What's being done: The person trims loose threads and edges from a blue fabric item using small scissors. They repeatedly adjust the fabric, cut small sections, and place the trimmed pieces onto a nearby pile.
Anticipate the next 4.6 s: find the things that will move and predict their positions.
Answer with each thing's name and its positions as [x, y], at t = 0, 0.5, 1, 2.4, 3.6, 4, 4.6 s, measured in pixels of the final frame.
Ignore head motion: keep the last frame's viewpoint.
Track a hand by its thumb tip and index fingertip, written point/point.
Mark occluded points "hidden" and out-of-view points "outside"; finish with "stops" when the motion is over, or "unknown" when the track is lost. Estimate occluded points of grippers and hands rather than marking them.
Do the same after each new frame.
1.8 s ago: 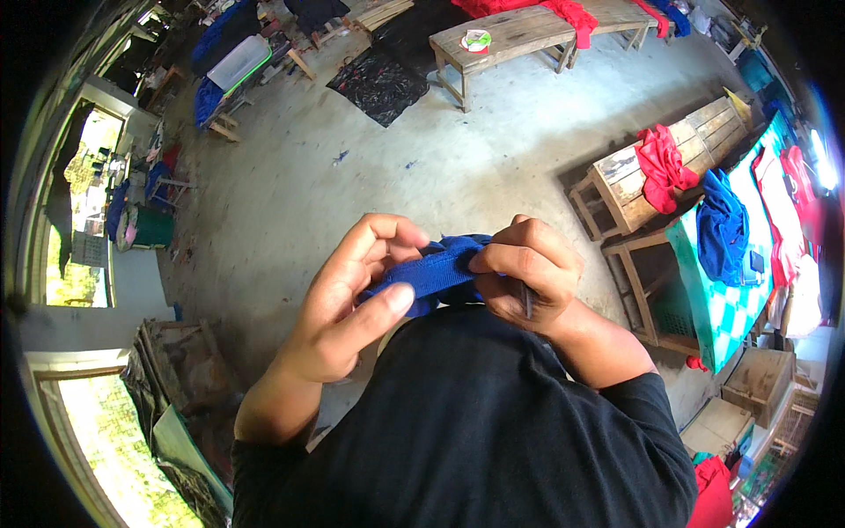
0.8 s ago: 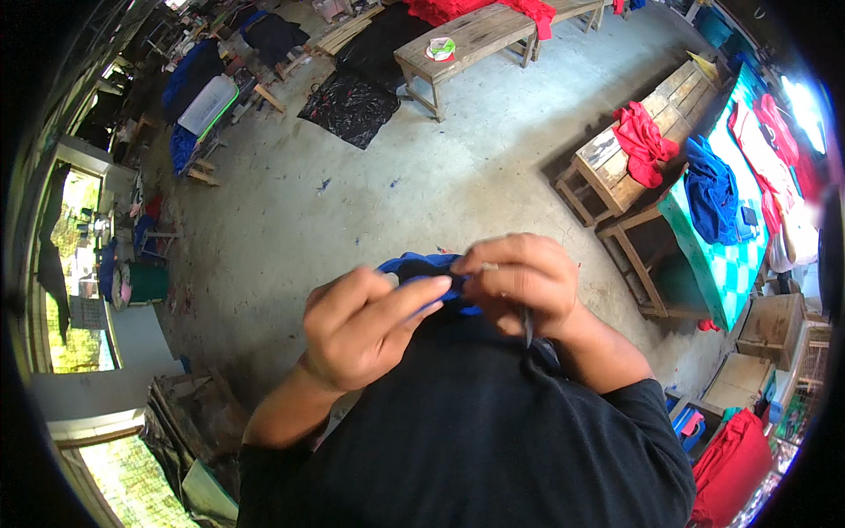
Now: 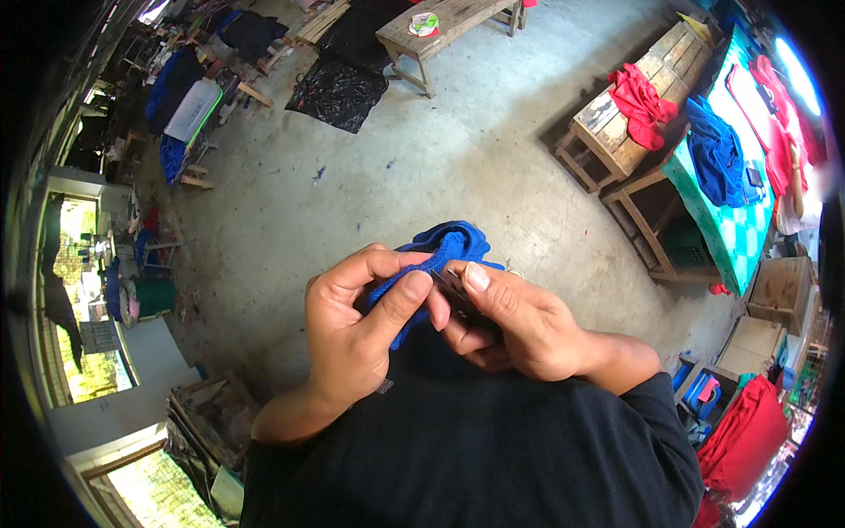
blue T-shirt: [442, 251] [454, 259] [448, 270] [446, 257] [437, 265] [437, 264] [451, 263]
small black thread snips: [458, 294] [473, 297] [488, 306] [468, 294] [471, 294] [469, 289] [509, 276]
left hand: [423, 280]/[431, 269] [435, 295]/[444, 273] [432, 294]/[442, 278] [429, 281]/[434, 266] [417, 284]/[426, 270] [422, 280]/[430, 262] [435, 274]/[437, 268]
right hand: [476, 261]/[434, 323] [488, 262]/[444, 326] [496, 259]/[477, 316] [481, 265]/[457, 325] [488, 260]/[443, 310] [484, 256]/[442, 312] [481, 305]/[478, 288]

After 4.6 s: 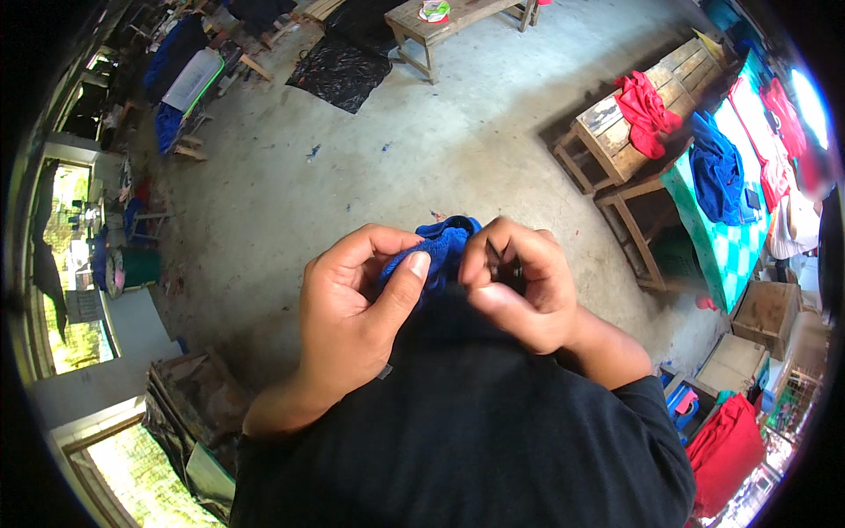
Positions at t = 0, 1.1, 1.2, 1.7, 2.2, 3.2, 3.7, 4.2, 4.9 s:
blue T-shirt: [441, 248] [266, 156] [208, 148] [120, 141] [122, 106] [99, 143] [92, 164] [102, 151] [107, 148]
small black thread snips: [502, 267] [381, 166] [338, 178] [187, 133] [172, 98] [135, 139] [123, 162] [120, 154] [117, 148]
left hand: [424, 258]/[426, 251] [318, 197]/[314, 174] [274, 189]/[267, 164] [169, 155]/[164, 147] [156, 114]/[158, 117] [127, 134]/[127, 136] [115, 157]/[115, 156] [115, 151]/[114, 151] [124, 155]/[123, 154]
right hand: [470, 295]/[468, 277] [352, 184]/[340, 164] [309, 172]/[300, 160] [180, 143]/[174, 137] [165, 92]/[176, 112] [129, 137]/[140, 145] [117, 158]/[129, 166] [120, 151]/[129, 161] [116, 150]/[117, 148]

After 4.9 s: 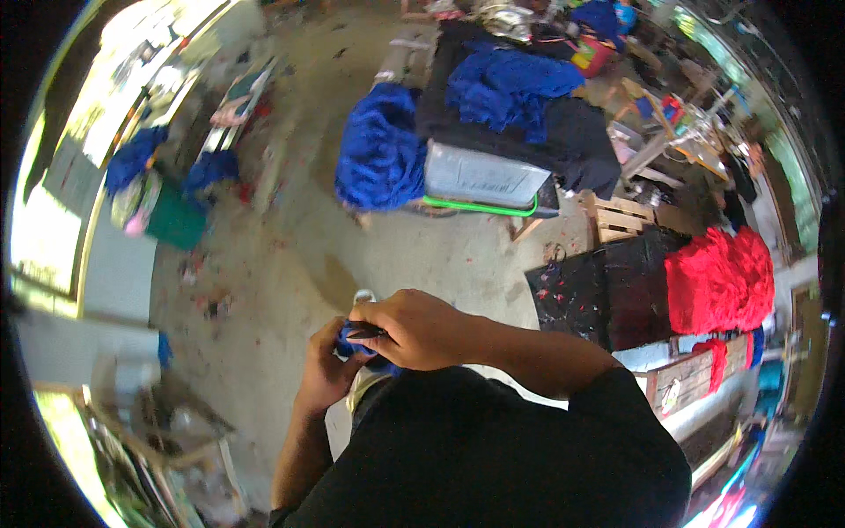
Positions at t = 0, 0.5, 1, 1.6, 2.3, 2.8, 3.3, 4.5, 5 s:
blue T-shirt: [354, 343] [343, 116] [362, 113] [388, 153] stops
blue T-shirt: [508, 86] [508, 86] [508, 86] [514, 82] [393, 108] [388, 306] [421, 496] [580, 527] outside
small black thread snips: [366, 330] [400, 13] [385, 120] hidden hidden hidden outside outside outside
left hand: [369, 357]/[352, 324] [292, 46]/[291, 39] [307, 137]/[312, 131] [349, 137]/[351, 144] [400, 73]/[430, 91] [331, 369]/[378, 382] [428, 485]/[451, 487] [616, 527]/outside outside
right hand: [365, 350]/[363, 327] [393, 17]/[397, 6] [385, 127]/[381, 122] [550, 72]/[556, 76] [339, 159]/[354, 183] [338, 344]/[367, 354] outside/[434, 521] outside outside

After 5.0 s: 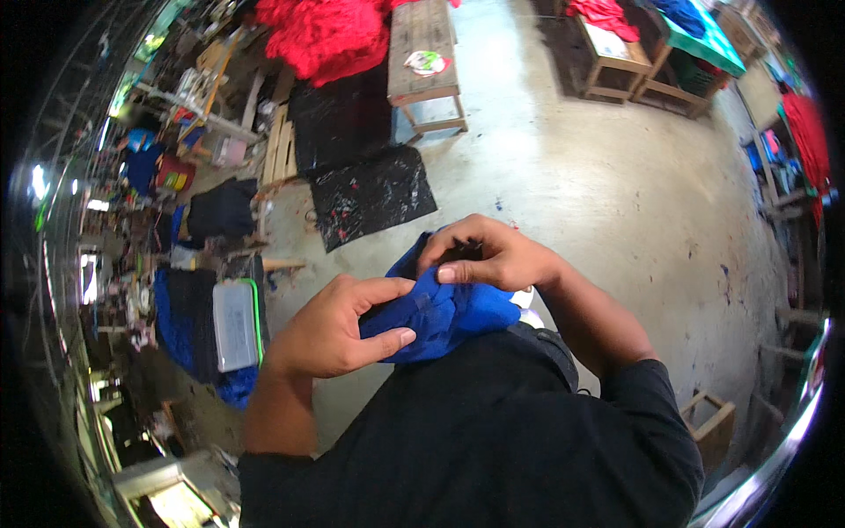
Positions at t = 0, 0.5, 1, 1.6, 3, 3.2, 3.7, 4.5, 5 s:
blue T-shirt: [442, 310] [432, 285] [389, 258] [365, 227] [337, 296] [341, 292] [367, 264] [402, 279] [440, 254]
small black thread snips: [465, 251] [491, 266] [450, 282] [348, 290] [371, 240] [392, 241] [436, 287] [445, 272] [451, 296]
left hand: [410, 334]/[421, 299] [420, 314]/[429, 282] [371, 232]/[389, 226] [326, 235]/[370, 216] [305, 334]/[313, 300] [306, 309]/[304, 291] [338, 285]/[331, 258] [387, 269]/[390, 260] [411, 279]/[416, 263]
right hand: [437, 274]/[427, 268] [440, 285]/[446, 261] [420, 296]/[408, 286] [341, 305]/[327, 295] [349, 271]/[353, 267] [369, 273]/[359, 262] [404, 254]/[391, 247] [439, 278]/[428, 275] [456, 265]/[428, 316]

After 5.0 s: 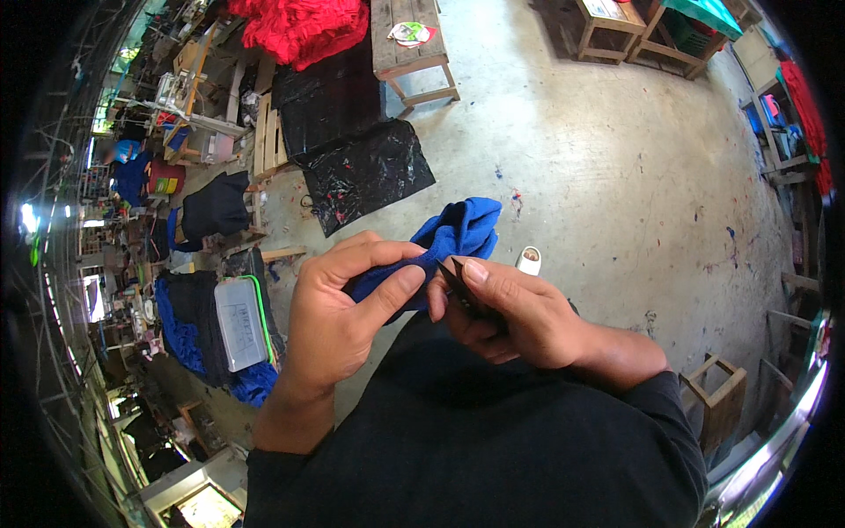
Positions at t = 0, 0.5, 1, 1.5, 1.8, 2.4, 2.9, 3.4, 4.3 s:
blue T-shirt: [449, 240] [475, 247] [439, 268] [440, 264] [448, 252] [448, 231] [459, 236] [454, 235] [444, 264]
small black thread snips: [467, 293] [488, 293] [517, 273] [544, 341] [530, 233] [462, 286] [462, 282] [458, 274] [457, 308]
left hand: [418, 274]/[422, 255] [441, 282]/[445, 260] [431, 291]/[417, 275] [413, 308]/[409, 311] [429, 269]/[427, 257] [419, 261]/[431, 250] [414, 263]/[436, 254] [423, 265]/[441, 254] [415, 296]/[434, 281]
right hand: [472, 257]/[442, 318] [485, 250]/[464, 312] [474, 286]/[466, 267] [486, 281]/[481, 277] [481, 237]/[486, 231] [474, 254]/[441, 308] [470, 250]/[436, 305] [460, 257]/[443, 296] [452, 279]/[455, 327]

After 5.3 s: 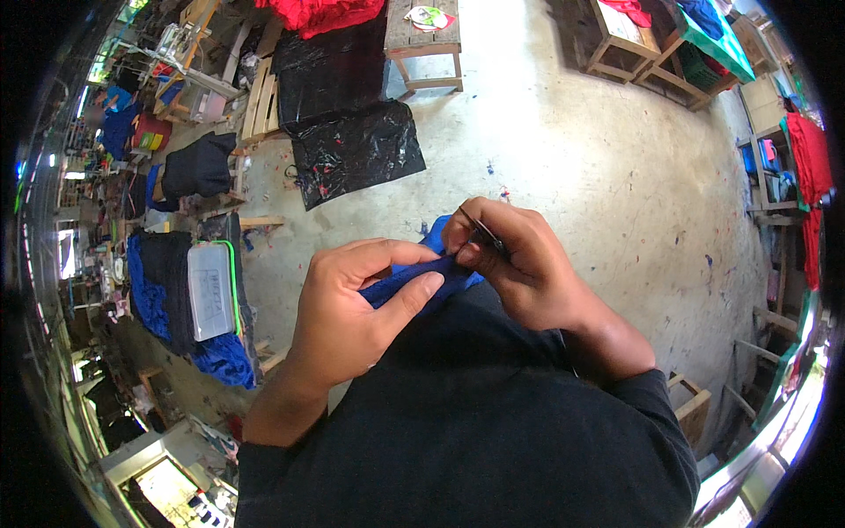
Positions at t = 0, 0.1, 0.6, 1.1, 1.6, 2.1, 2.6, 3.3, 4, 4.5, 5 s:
blue T-shirt: [433, 267] [434, 266] [446, 264] [464, 234] [469, 238] [459, 261] [446, 260] [451, 261] [445, 253] [447, 240] [427, 246]
small black thread snips: [485, 232] [479, 230] [512, 209] [480, 263] [486, 266] [504, 265] [520, 263] [534, 230] [508, 248] [581, 136] [493, 265]
left hand: [435, 281]/[426, 265] [434, 283]/[426, 270] [435, 272]/[439, 262] [434, 265]/[442, 250] [440, 278]/[448, 255] [441, 280]/[440, 262] [444, 286]/[442, 267] [432, 277]/[428, 269] [443, 273]/[435, 270] [439, 268]/[433, 265] [416, 284]/[405, 269]
right hand: [460, 260]/[453, 242] [452, 261]/[448, 246] [478, 221]/[462, 219] [473, 274]/[459, 293] [481, 274]/[465, 299] [472, 329]/[468, 323] [463, 279]/[473, 265] [487, 246]/[496, 231] [500, 231]/[491, 215] [548, 151]/[552, 124] [462, 285]/[462, 269]

